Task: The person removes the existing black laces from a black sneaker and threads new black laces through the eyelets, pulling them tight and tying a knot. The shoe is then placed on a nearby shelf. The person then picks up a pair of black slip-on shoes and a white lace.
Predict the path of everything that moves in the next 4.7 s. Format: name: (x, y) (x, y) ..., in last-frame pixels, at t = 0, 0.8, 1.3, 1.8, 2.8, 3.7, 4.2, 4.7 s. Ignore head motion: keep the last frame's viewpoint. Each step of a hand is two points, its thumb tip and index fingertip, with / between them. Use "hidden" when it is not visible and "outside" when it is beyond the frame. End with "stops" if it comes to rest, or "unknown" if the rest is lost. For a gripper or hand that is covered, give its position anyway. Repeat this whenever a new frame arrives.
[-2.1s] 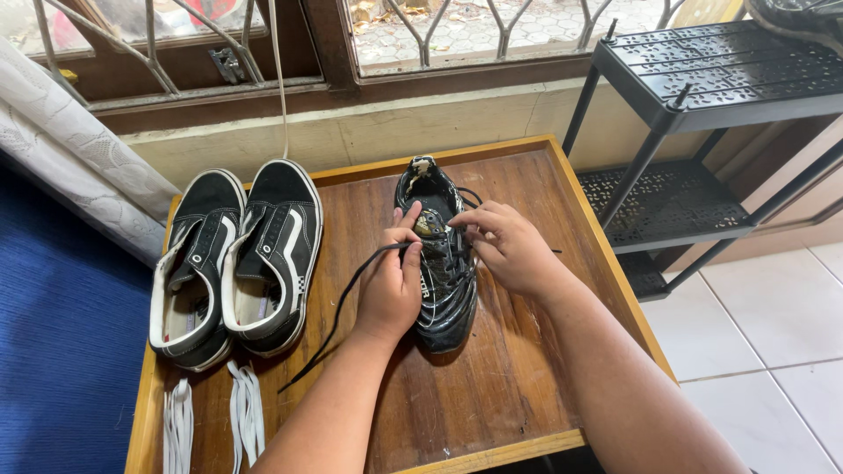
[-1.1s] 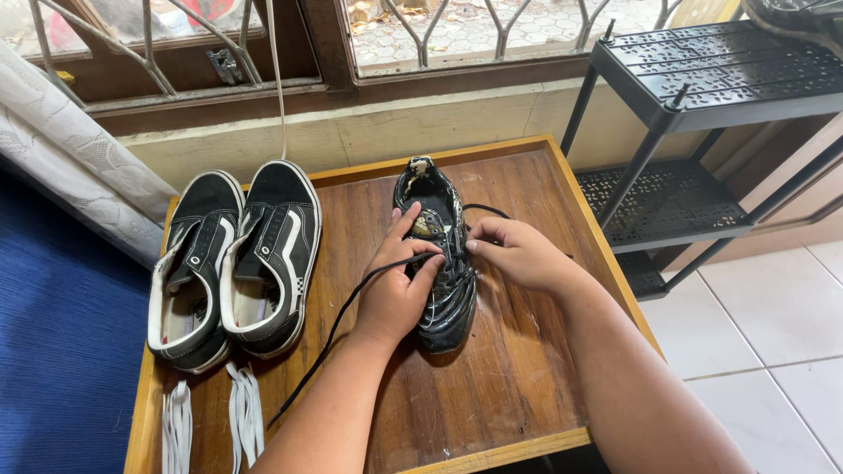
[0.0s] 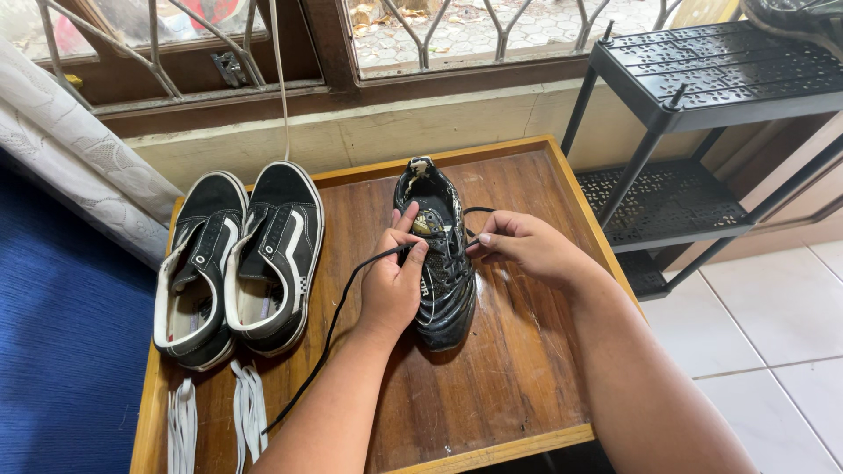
black shoelace: (419, 246) (456, 249) (465, 246) (469, 250) (468, 252) (468, 248) (459, 246) (449, 241)
left hand: (426, 242)/(420, 247) (334, 222)/(383, 245) (440, 260)/(440, 242) (442, 257)/(434, 244) (463, 276)/(456, 269) (428, 255)/(434, 216) (425, 260)/(444, 212) (426, 255)/(437, 229)
right hand: (482, 236)/(479, 246) (483, 237)/(486, 233) (517, 195)/(515, 185) (524, 196)/(522, 182) (495, 210)/(472, 221) (472, 228)/(464, 213) (464, 241)/(460, 235) (457, 240)/(456, 238)

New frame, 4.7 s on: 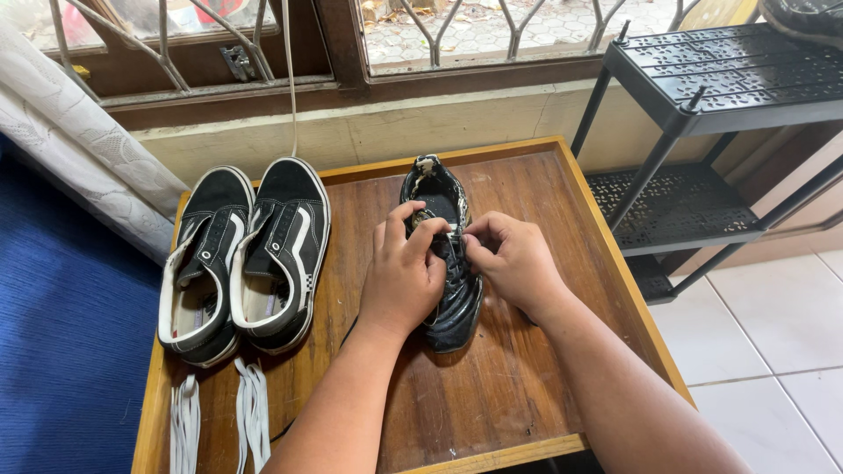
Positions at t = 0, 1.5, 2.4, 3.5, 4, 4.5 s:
left hand: (434, 255)/(445, 229) (446, 257)/(443, 247) (440, 245)/(434, 237) (416, 232)/(415, 231) (437, 243)/(430, 237) (454, 255)/(451, 245)
right hand: (465, 240)/(464, 239) (463, 242)/(459, 249) (464, 253)/(459, 248) (465, 256)/(461, 251) (468, 246)/(470, 240) (483, 250)/(486, 245)

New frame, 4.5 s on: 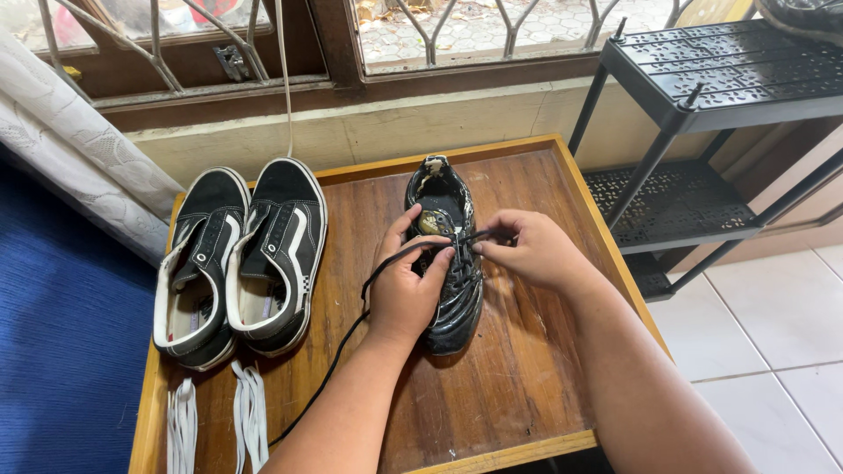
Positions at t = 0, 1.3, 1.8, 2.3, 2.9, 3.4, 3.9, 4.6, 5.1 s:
black shoelace: (448, 242) (435, 244) (445, 245) (431, 241) (433, 236) (430, 235) (412, 234) (426, 248) (425, 245)
left hand: (450, 254)/(447, 244) (424, 240)/(422, 238) (448, 252)/(443, 244) (422, 235)/(419, 230) (440, 243)/(437, 239) (436, 243)/(433, 240) (398, 233)/(405, 246) (430, 254)/(425, 242) (435, 259)/(437, 271)
right hand: (479, 248)/(483, 243) (474, 253)/(470, 248) (481, 251)/(472, 250) (475, 254)/(472, 252) (480, 240)/(461, 228) (484, 244)/(464, 229) (483, 237)/(468, 224) (477, 230)/(456, 214) (473, 229)/(458, 221)

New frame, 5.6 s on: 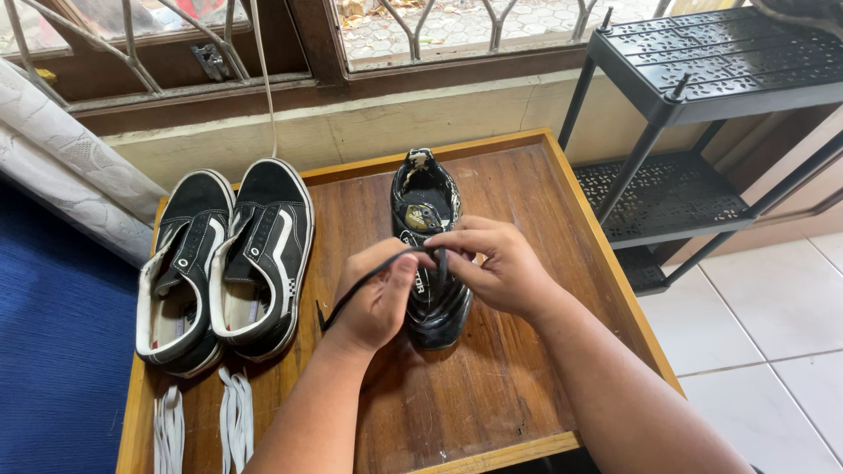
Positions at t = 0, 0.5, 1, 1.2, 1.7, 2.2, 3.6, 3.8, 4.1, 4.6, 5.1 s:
black soccer shoe: (431, 249) (431, 249) (431, 249) (431, 249) (430, 249) (431, 248) (433, 276) stops
black shoelace: (429, 250) (451, 238) (437, 229) (443, 229) (437, 249) (439, 252) (443, 255) (443, 255) (444, 256) (449, 257) (453, 258)
left hand: (411, 261)/(426, 273) (393, 227)/(399, 215) (417, 249)/(415, 251) (407, 240)/(405, 264) (427, 251)/(425, 240) (433, 256)/(427, 246) (434, 259)/(434, 251) (436, 263)/(434, 259) (441, 261)/(436, 258) stops
right hand: (446, 257)/(433, 244) (537, 174)/(513, 171) (518, 180)/(509, 183) (564, 163)/(541, 163) (437, 268)/(447, 288) (432, 291)/(444, 302) (453, 238)/(450, 223) (457, 239)/(453, 224) (457, 237)/(451, 223) (460, 261)/(458, 255) (468, 254)/(470, 251)

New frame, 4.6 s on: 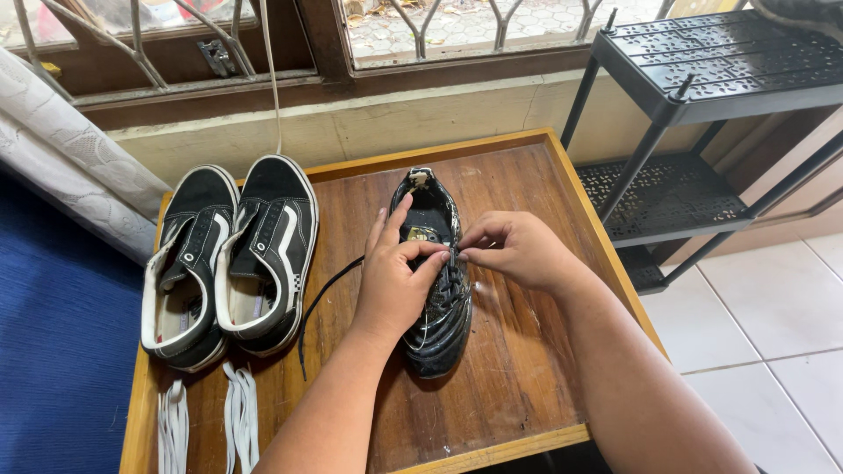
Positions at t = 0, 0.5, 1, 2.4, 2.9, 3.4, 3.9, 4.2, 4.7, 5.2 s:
left hand: (447, 258)/(447, 252) (451, 260)/(446, 253) (449, 260)/(446, 251) (450, 259)/(445, 251) (448, 259)/(445, 251) (432, 240)/(439, 243) (426, 265)/(422, 256) (429, 256)/(424, 254) (439, 263)/(422, 263) (421, 245)/(416, 258)
right hand: (466, 256)/(463, 250) (474, 249)/(476, 246) (481, 233)/(483, 232) (468, 254)/(472, 248) (472, 250)/(471, 239) (487, 231)/(491, 230) (462, 259)/(469, 259) (484, 237)/(488, 238) (464, 249)/(468, 258) (471, 237)/(473, 253)

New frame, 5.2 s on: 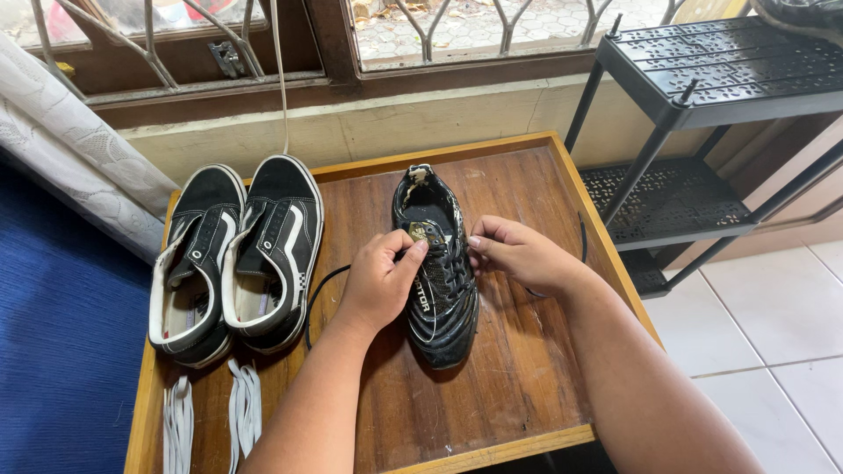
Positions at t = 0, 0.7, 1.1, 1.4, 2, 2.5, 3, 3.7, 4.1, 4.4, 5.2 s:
black shoelace: (456, 255) (455, 252) (459, 245) (449, 250) (438, 249) (464, 237) (449, 227) (450, 243) (455, 244) (456, 243) (456, 237)
left hand: (424, 246)/(419, 259) (412, 237)/(413, 258) (412, 240)/(412, 256) (439, 254)/(434, 251) (432, 251)/(430, 255) (346, 214)/(359, 234) (311, 204)/(316, 203) (438, 244)/(435, 238) (444, 240)/(441, 236) stops
right hand: (473, 239)/(475, 255) (476, 237)/(475, 251) (474, 229)/(470, 224) (452, 259)/(453, 246) (447, 259)/(440, 242) (499, 195)/(497, 198) (474, 221)/(474, 222) (458, 223)/(465, 222) (467, 219)/(465, 221) (466, 219)/(464, 221) (463, 233)/(458, 221)

